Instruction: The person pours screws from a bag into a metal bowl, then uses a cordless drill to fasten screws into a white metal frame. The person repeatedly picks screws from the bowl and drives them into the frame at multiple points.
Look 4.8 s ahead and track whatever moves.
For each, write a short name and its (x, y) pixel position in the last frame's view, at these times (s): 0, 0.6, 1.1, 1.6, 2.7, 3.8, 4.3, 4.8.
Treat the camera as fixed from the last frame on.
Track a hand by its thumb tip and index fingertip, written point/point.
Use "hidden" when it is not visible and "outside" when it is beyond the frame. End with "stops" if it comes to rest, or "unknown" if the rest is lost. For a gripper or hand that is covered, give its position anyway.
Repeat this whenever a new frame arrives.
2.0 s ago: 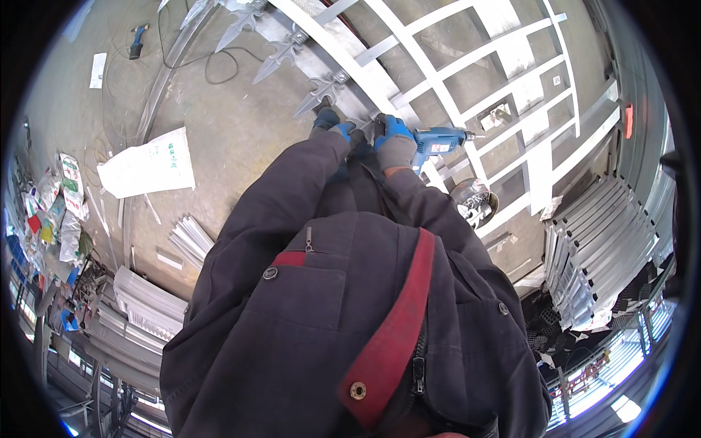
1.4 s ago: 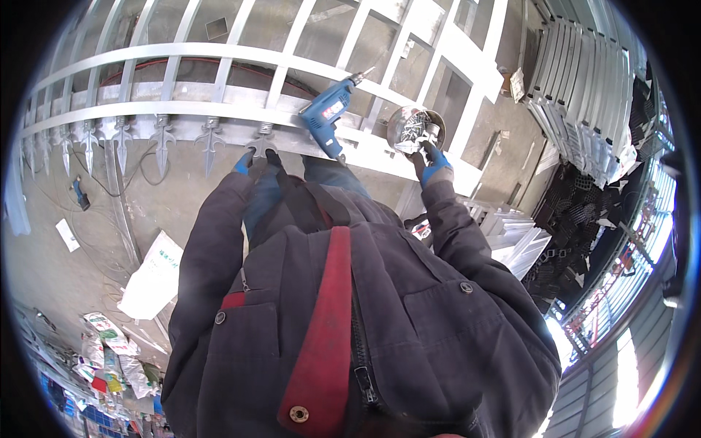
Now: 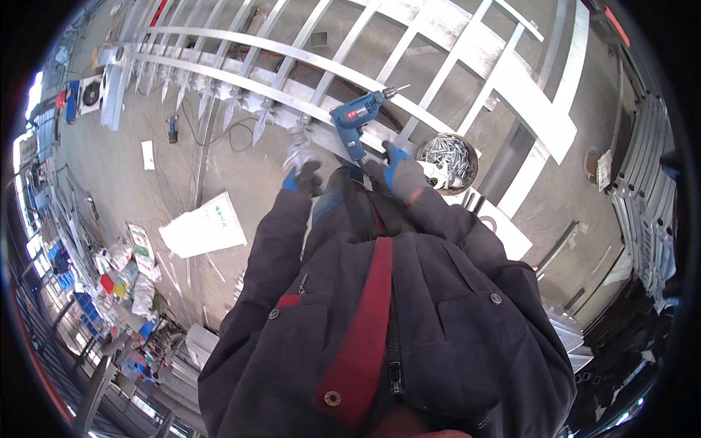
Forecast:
blue electric drill: (357, 114) (358, 111) (372, 114) (398, 152) (371, 171) (375, 180) (372, 176) (356, 154)
silver spear finial: (298, 148) (323, 111) (353, 99) (335, 164) (348, 161) (347, 161) (346, 158) (351, 156)
left hand: (321, 163)/(323, 164) (330, 122)/(332, 125) (355, 113)/(364, 118) (334, 174)/(338, 175) (349, 163)/(352, 170) (345, 164)/(347, 171) (348, 157)/(349, 165) (355, 156)/(355, 165)
right hand: (369, 163)/(388, 148) (347, 136)/(385, 120) (354, 139)/(380, 123) (413, 193)/(410, 164) (386, 207)/(402, 172) (381, 219)/(403, 180) (378, 213)/(400, 179) (366, 180)/(387, 156)

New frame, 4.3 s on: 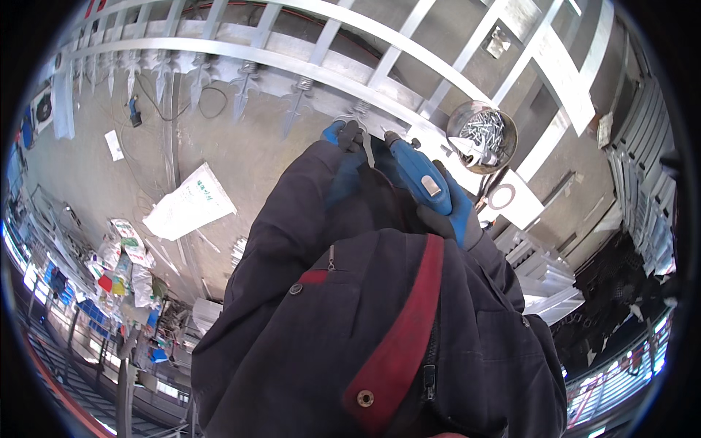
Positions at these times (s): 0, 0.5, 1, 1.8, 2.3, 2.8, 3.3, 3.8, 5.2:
blue electric drill: (417, 173) (402, 144) (393, 145) (391, 144) (387, 140) (381, 139) (382, 138) (385, 137) (389, 163)
silver spear finial: (354, 123) (359, 120) (364, 120) (365, 119) (366, 119) (368, 122) (367, 124) (374, 125) (357, 122)
left hand: (357, 122)/(358, 130) (364, 119)/(365, 130) (367, 121)/(369, 132) (368, 121)/(370, 132) (368, 122)/(369, 133) (370, 126)/(372, 135) (370, 127)/(371, 139) (375, 134)/(373, 137) (368, 131)/(366, 131)
right hand: (420, 212)/(439, 163) (405, 173)/(425, 136) (394, 174)/(417, 134) (390, 174)/(419, 133) (382, 172)/(419, 133) (371, 170)/(412, 128) (388, 174)/(413, 128) (401, 168)/(413, 123) (410, 188)/(411, 138)

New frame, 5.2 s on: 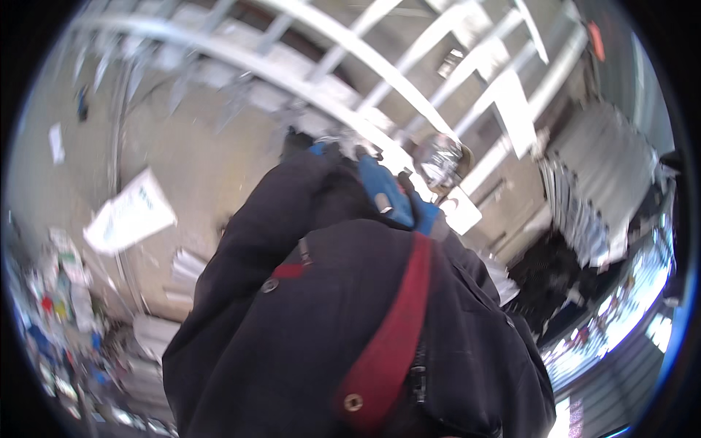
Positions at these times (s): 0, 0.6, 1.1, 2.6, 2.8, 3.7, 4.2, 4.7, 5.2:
blue electric drill: (381, 188) (478, 249) (472, 219) hidden (465, 214) stops
silver spear finial: (328, 140) (306, 128) (275, 113) (307, 123) (311, 125) (333, 133) (334, 131) (336, 131) (327, 132)
left hand: (339, 150)/(335, 149) (323, 134)/(320, 143) (303, 123)/(302, 134) (320, 133)/(315, 138) (324, 134)/(319, 137) (332, 136)/(326, 143) (336, 139)/(331, 146) stops
right hand: (397, 210)/(402, 169) (478, 256)/(477, 243) (463, 218)/(478, 225) (445, 154)/(440, 140) (454, 160)/(453, 152) (349, 131)/(350, 125) (348, 135)/(349, 127) (348, 135)/(353, 128) (365, 166)/(373, 148)

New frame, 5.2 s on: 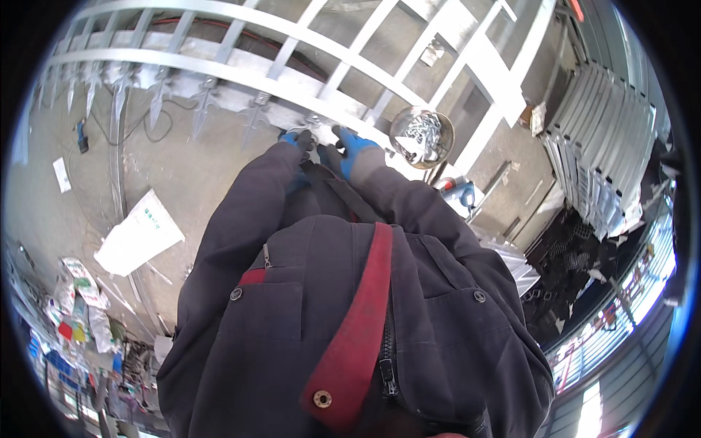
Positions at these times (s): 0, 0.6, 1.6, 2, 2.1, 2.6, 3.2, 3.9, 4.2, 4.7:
blue electric drill: (460, 193) (460, 193) (460, 193) (460, 193) (460, 193) (460, 193) (460, 193) (460, 193) (471, 203) (487, 208)
metal bowl of screws: (422, 137) (422, 137) (411, 131) (391, 103) (365, 83) (306, 69) stops
silver spear finial: (308, 129) (256, 116) stops
silver spear finial: (411, 146) (411, 146) (353, 138) (304, 157) (302, 156) (281, 158) (314, 149) (322, 152) stops
left hand: (309, 131)/(311, 138) (301, 151)/(291, 139) (355, 155)/(351, 151) (310, 173)/(305, 169) (304, 171)/(300, 167) (286, 173)/(286, 169) (314, 156)/(307, 154) (324, 155)/(328, 162) (325, 152)/(327, 159) (326, 150)/(324, 154)
right hand: (334, 149)/(342, 131) (422, 156)/(421, 138) (425, 136)/(425, 133) (410, 114)/(402, 121) (385, 98)/(378, 104) (326, 80)/(322, 90) (442, 195)/(442, 194) (448, 173)/(459, 178) (464, 191)/(475, 195) (475, 220)/(476, 203)

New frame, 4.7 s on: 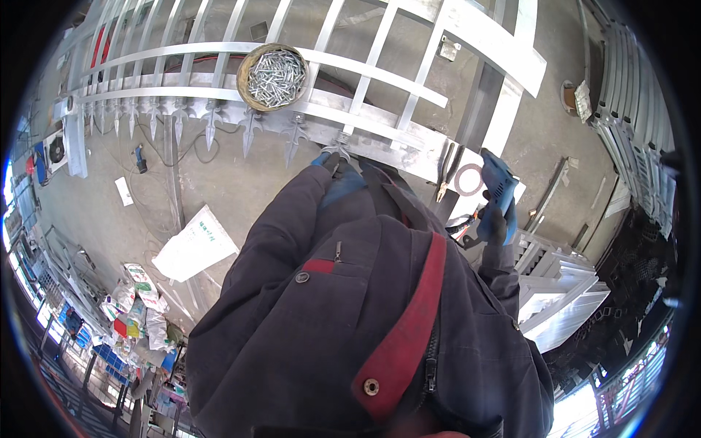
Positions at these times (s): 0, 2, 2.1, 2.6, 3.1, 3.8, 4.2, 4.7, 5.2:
blue electric drill: (498, 183) (375, 156) (374, 154) (372, 158) (362, 165) (349, 170) (357, 165) (373, 152) (366, 151)
silver spear finial: (338, 151) (352, 143) (352, 142) (351, 143) (346, 146) (347, 144) (348, 143) (359, 143) (363, 146)
left hand: (338, 152)/(340, 158) (356, 145)/(359, 156) (355, 145)/(357, 156) (354, 144)/(356, 155) (349, 145)/(354, 153) (346, 147)/(345, 154) (351, 145)/(351, 154) (360, 146)/(363, 155) (366, 154)/(363, 155)
right hand: (494, 204)/(498, 187) (382, 183)/(386, 146) (378, 182)/(384, 148) (375, 190)/(389, 150) (365, 196)/(396, 146) (352, 200)/(375, 159) (360, 192)/(384, 147) (373, 169)/(391, 142) (372, 168)/(386, 141)

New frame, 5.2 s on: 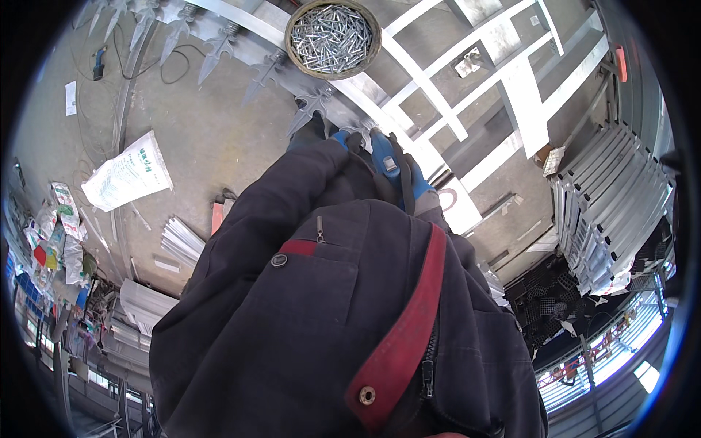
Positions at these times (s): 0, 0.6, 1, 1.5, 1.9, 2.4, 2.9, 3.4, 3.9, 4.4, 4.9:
blue electric drill: (384, 157) (388, 159) (389, 160) (391, 162) (392, 159) (380, 156) (375, 159) (430, 134) (422, 126) (425, 131) (419, 150)
right hand: (389, 179)/(406, 155) (385, 181)/(409, 151) (393, 186)/(403, 154) (396, 185)/(408, 152) (398, 184)/(408, 150) (382, 178)/(404, 142) (384, 184)/(395, 143) (417, 174)/(446, 141) (408, 159)/(434, 132) (419, 157)/(443, 135) (325, 38)/(336, 29)

